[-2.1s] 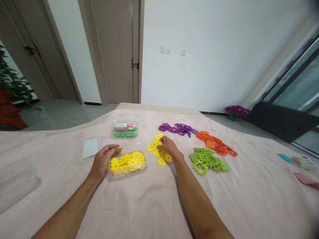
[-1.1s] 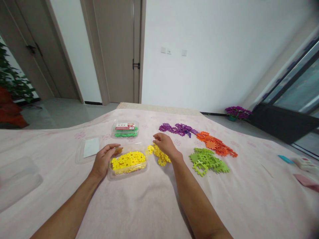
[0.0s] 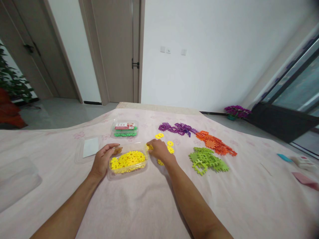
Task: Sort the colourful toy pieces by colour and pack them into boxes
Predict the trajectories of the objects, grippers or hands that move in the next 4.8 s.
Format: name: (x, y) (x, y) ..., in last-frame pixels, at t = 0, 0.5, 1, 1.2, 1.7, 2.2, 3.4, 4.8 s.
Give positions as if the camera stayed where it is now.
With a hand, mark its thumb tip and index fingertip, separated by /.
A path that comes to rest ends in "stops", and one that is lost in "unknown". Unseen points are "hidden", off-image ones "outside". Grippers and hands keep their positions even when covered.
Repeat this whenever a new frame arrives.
bunch of yellow snowflake pieces: (150, 148) (149, 147) (146, 149) (145, 149) (145, 148) (139, 145) hidden hidden
bunch of yellow snowflake pieces: hidden hidden hidden hidden hidden hidden (163, 144) (159, 137)
right hand: (149, 151)/(147, 144) (154, 150)/(155, 145) (149, 149)/(149, 141) (148, 152)/(148, 145) (148, 152)/(146, 146) (140, 141)/(143, 136) (168, 140)/(165, 138) (157, 139)/(159, 137)

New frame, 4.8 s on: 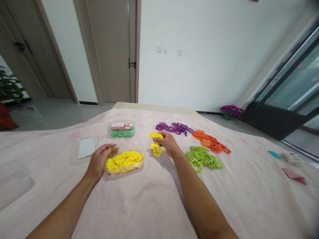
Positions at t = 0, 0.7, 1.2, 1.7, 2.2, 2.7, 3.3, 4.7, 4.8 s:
bunch of yellow snowflake pieces: (156, 137) (134, 150) hidden hidden hidden hidden hidden hidden hidden
bunch of yellow snowflake pieces: hidden (157, 149) (158, 149) (155, 150) (152, 151) (152, 152) (152, 144) hidden hidden
right hand: (153, 139)/(156, 137) (161, 149)/(163, 138) (165, 148)/(165, 143) (156, 155)/(156, 145) (154, 157)/(155, 149) (154, 157)/(156, 150) (152, 145)/(156, 142) (155, 145)/(158, 140) (154, 145)/(158, 140)

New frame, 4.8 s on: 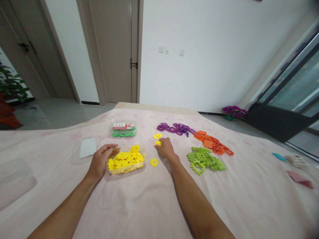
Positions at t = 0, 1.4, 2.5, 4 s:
yellow snowflake piece: (158, 136) (156, 136) (153, 164) hidden
yellow snowflake piece: (154, 162) (154, 162) (155, 169) hidden
left hand: (115, 148)/(116, 146) (115, 148)/(116, 146) (115, 148)/(116, 146) (116, 154)/(121, 153)
right hand: (156, 146)/(159, 141) (154, 138)/(157, 135) (157, 169)/(152, 163) (142, 149)/(137, 150)

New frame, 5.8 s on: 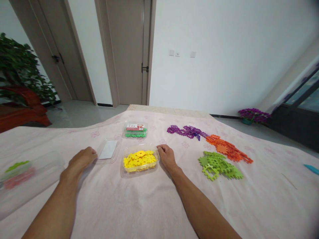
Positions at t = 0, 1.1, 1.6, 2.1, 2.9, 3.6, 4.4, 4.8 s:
clear lid with red and white label: (107, 150) (107, 143) (141, 148) (138, 152) (140, 155) stops
left hand: (96, 156)/(95, 155) (99, 149)/(95, 151) (128, 159)/(130, 159) (125, 151)/(126, 150) (124, 149)/(126, 152) (126, 150)/(124, 145) (126, 150)/(126, 146) (126, 149)/(128, 148)
right hand: (160, 148)/(156, 148) (159, 148)/(156, 148) (164, 143)/(157, 144) (156, 150)/(153, 144) (156, 149)/(154, 144) (157, 152)/(153, 144) (155, 141)/(153, 146) (153, 144)/(155, 148)

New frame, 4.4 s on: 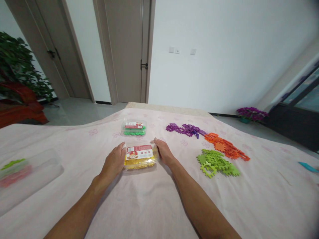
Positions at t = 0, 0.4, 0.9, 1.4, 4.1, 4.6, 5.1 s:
clear plastic box of yellow pieces: (140, 160) (140, 160) (139, 160) (142, 157) (156, 132) stops
clear lid with red and white label: (139, 153) (140, 152) (139, 153) (141, 151) (156, 126) stops
empty clear plastic box: (35, 173) (35, 173) (35, 173) (35, 173) hidden (122, 163) (127, 165)
left hand: (124, 148)/(124, 144) (125, 147)/(127, 146) (126, 146)/(129, 149) (129, 145)/(133, 145) unknown
right hand: (153, 139)/(151, 144) (152, 142)/(154, 145) (157, 138)/(154, 147) (154, 146)/(149, 146) (166, 156)/(162, 151) (167, 155)/(163, 152) (165, 156)/(162, 148)

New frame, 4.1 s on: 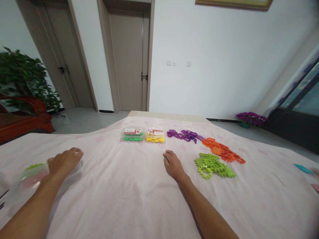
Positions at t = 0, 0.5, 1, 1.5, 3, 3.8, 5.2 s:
empty clear plastic box: hidden (128, 161) (130, 165) (151, 163) (154, 161) (149, 160) (167, 162)
plain clear plastic lid: hidden (127, 156) (128, 159) (150, 158) (156, 155) (173, 155) (121, 162)
right hand: (166, 159)/(162, 155) (166, 159)/(163, 156) (165, 160)/(162, 152) (164, 160)/(161, 155) (165, 156)/(160, 153) (180, 149)/(185, 146) (176, 149)/(173, 150)

